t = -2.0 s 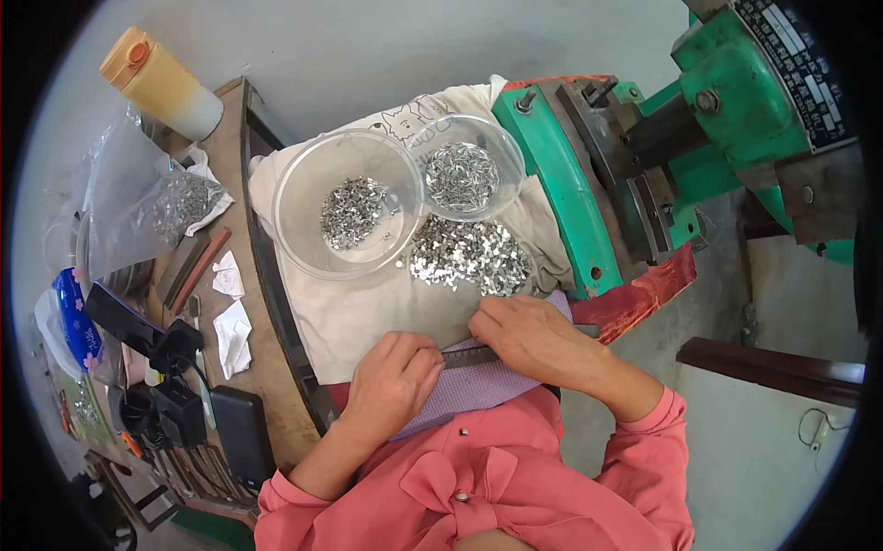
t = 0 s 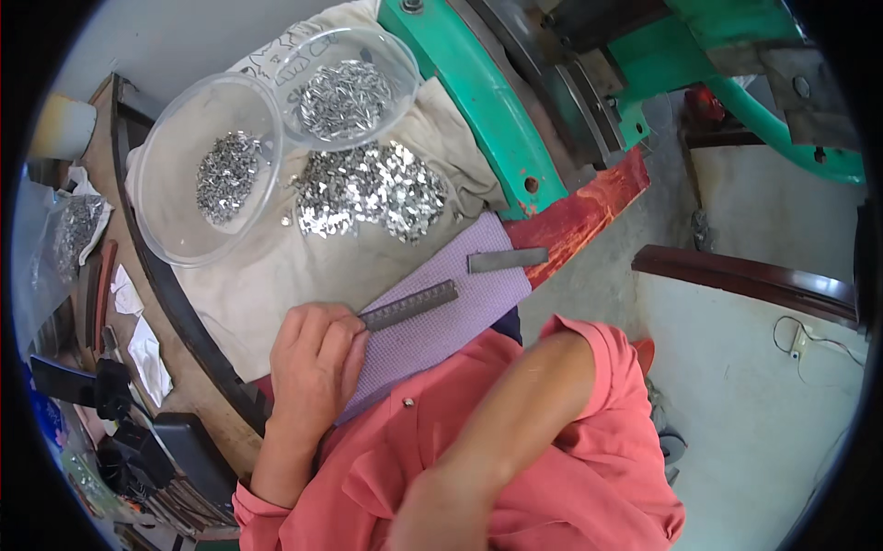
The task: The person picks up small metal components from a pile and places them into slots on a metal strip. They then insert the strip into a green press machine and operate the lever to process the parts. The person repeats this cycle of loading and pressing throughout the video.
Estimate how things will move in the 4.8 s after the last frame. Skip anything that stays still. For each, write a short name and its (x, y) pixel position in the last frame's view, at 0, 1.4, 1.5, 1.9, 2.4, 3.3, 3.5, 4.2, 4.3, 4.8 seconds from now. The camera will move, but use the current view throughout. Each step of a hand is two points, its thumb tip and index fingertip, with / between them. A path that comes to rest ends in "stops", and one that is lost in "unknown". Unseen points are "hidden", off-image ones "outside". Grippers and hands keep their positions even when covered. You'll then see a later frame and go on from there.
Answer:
dark slotted metal strip: (404, 306) (377, 319) (370, 322) (399, 310) (399, 310) (382, 317) (389, 314) (386, 315) (384, 316) (393, 312)
left hand: (357, 338)/(355, 324) (344, 316)/(331, 295) (337, 293)/(326, 274) (335, 254)/(327, 249) (318, 292)/(310, 273) (327, 291)/(324, 283) (330, 313)/(323, 302) (367, 333)/(366, 325) (364, 334)/(363, 325) (379, 332)/(371, 318)
right hand: (373, 462)/(351, 467) (391, 328)/(386, 319) (392, 317)/(387, 304) (368, 243)/(356, 225) (376, 251)/(373, 240) (408, 324)/(406, 316) (376, 285)/(372, 271) (414, 311)/(414, 302) (415, 316)/(412, 304) (366, 243)/(369, 236)

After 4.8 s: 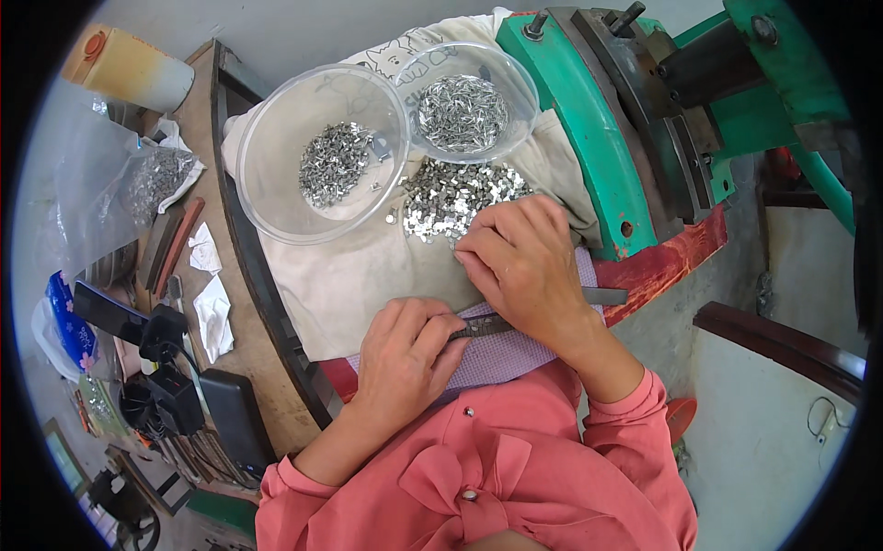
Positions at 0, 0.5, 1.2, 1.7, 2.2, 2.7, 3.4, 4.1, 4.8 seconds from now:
left hand: (457, 342)/(456, 327) (471, 337)/(467, 326) (443, 354)/(434, 331) (458, 341)/(455, 332) (425, 304)/(420, 288) (427, 246)/(423, 241) (447, 341)/(447, 336) stops
right hand: (467, 255)/(471, 250) (505, 335)/(508, 325) (468, 264)/(477, 254) (495, 326)/(498, 317) (458, 247)/(461, 234) (485, 259)/(485, 248) (469, 257)/(473, 248) (502, 328)/(506, 317) (495, 339)/(494, 330)

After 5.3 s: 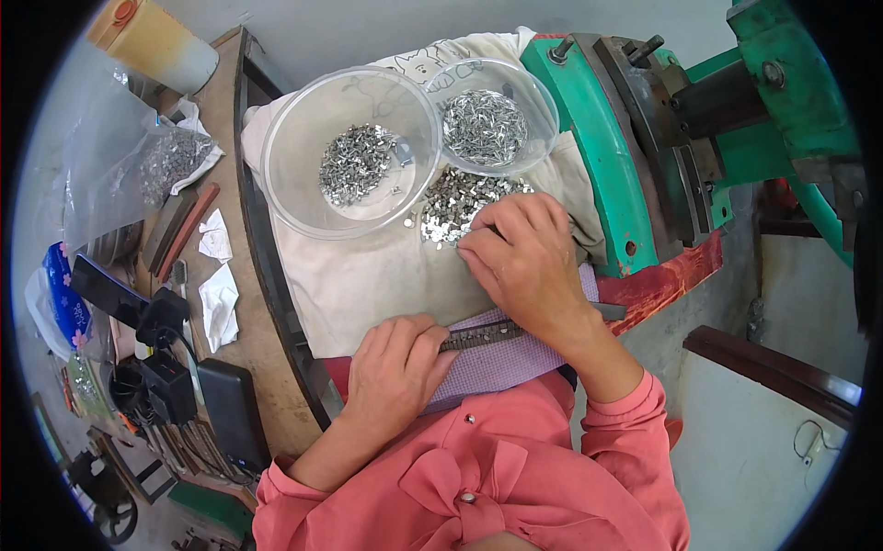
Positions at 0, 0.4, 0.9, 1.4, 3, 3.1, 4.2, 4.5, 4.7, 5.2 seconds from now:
dark slotted metal strip: (472, 337) (469, 338) (496, 333) (497, 331) (480, 338) (481, 338) (497, 335) (495, 335) (486, 337) (478, 338)
left hand: (447, 355)/(441, 337) (438, 360)/(432, 344) (479, 349)/(476, 336) (476, 344)/(478, 332) (458, 358)/(461, 338) (461, 357)/(464, 337) (479, 341)/(479, 335) (477, 347)/(479, 335) (474, 350)/(472, 333) (459, 352)/(459, 335)
right hand: (471, 254)/(471, 245) (479, 267)/(486, 263) (531, 327)/(540, 317) (516, 336)/(527, 328) (504, 313)/(510, 303) (505, 322)/(512, 312) (498, 276)/(502, 269) (513, 322)/(520, 311) (508, 344)/(514, 333) (501, 341)/(503, 332)

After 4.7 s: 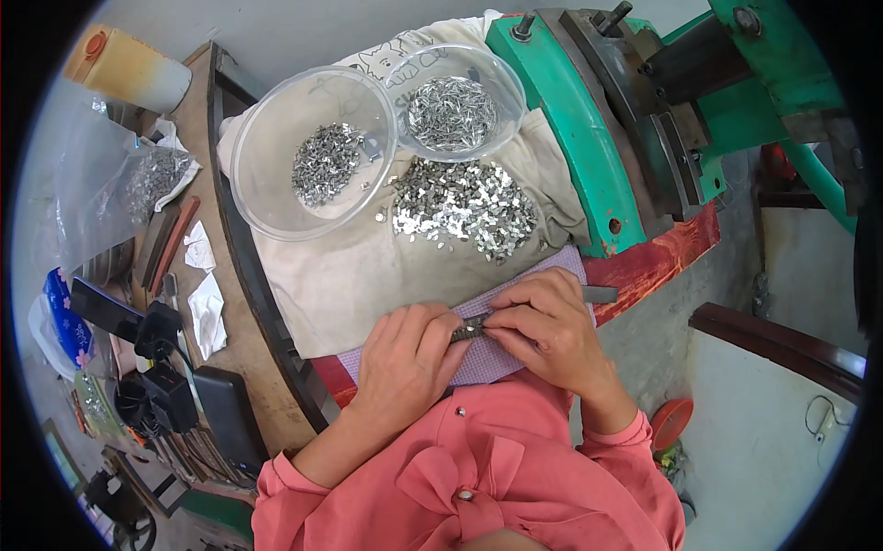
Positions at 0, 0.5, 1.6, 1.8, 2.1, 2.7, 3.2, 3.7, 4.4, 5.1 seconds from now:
left hand: (460, 342)/(455, 324) (446, 345)/(442, 328) (462, 340)/(459, 330) (469, 336)/(465, 327) (471, 341)/(464, 327) (471, 343)/(465, 329) (467, 338)/(462, 328) (430, 350)/(426, 332) stops
right hand: (495, 334)/(499, 322) (487, 331)/(487, 322) (493, 312)/(495, 302) (496, 324)/(498, 313) (493, 330)/(496, 317) (504, 332)/(502, 319) (500, 335)/(499, 323) (493, 338)/(492, 328) (488, 286)/(485, 278) (495, 331)/(491, 326)

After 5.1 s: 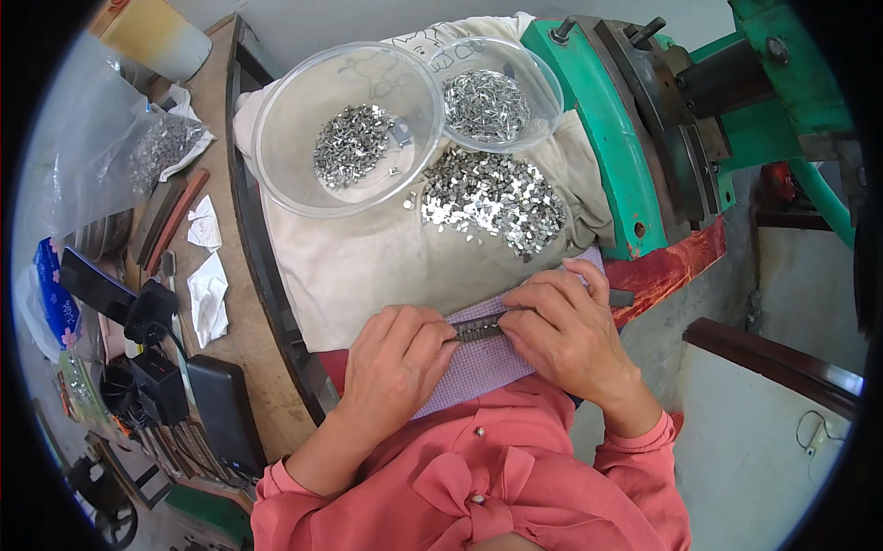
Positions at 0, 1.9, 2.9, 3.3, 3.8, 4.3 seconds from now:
dark slotted metal strip: (472, 329) (459, 332) (456, 314) (455, 315) (454, 321) (451, 313)
left hand: (447, 347)/(445, 334) (410, 357)/(408, 335) (407, 343)/(400, 316) (403, 343)/(399, 316) (402, 348)/(401, 320) (404, 345)/(398, 311)
right hand: (515, 331)/(512, 325) (505, 341)/(509, 313) (501, 319)/(509, 291) (499, 318)/(509, 290) (500, 325)/(508, 295) (514, 149)/(514, 123)

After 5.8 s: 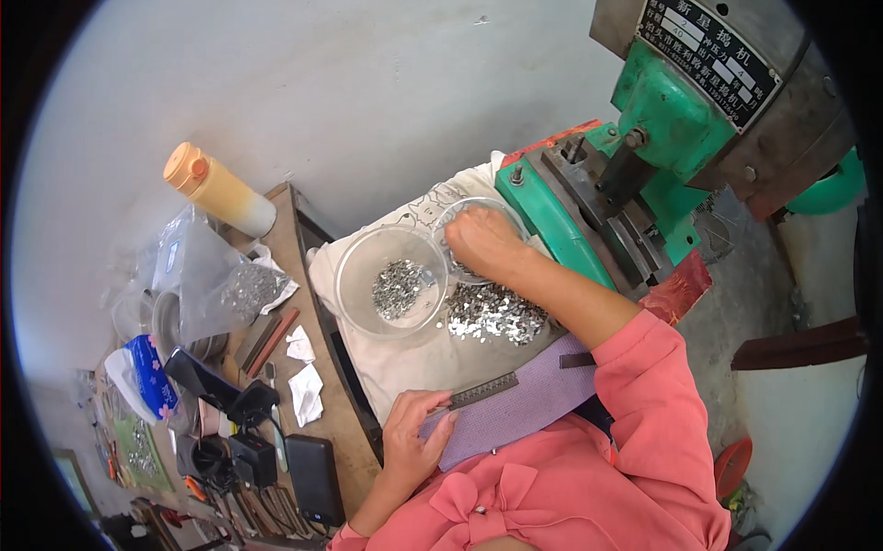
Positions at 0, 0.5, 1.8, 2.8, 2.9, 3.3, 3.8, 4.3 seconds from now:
left hand: (453, 414)/(447, 393) (484, 386)/(485, 367) (484, 228)/(477, 228) (445, 296)/(444, 281) (442, 342)/(444, 327) (447, 419)/(442, 402) (464, 411)/(451, 395) (461, 417)/(447, 401)
right hand: (457, 240)/(460, 239) (471, 241)/(473, 236) (488, 225)/(481, 224) (479, 252)/(481, 250) (486, 292)/(486, 287) (486, 374)/(484, 371) (487, 365)/(483, 359) (467, 388)/(467, 382)

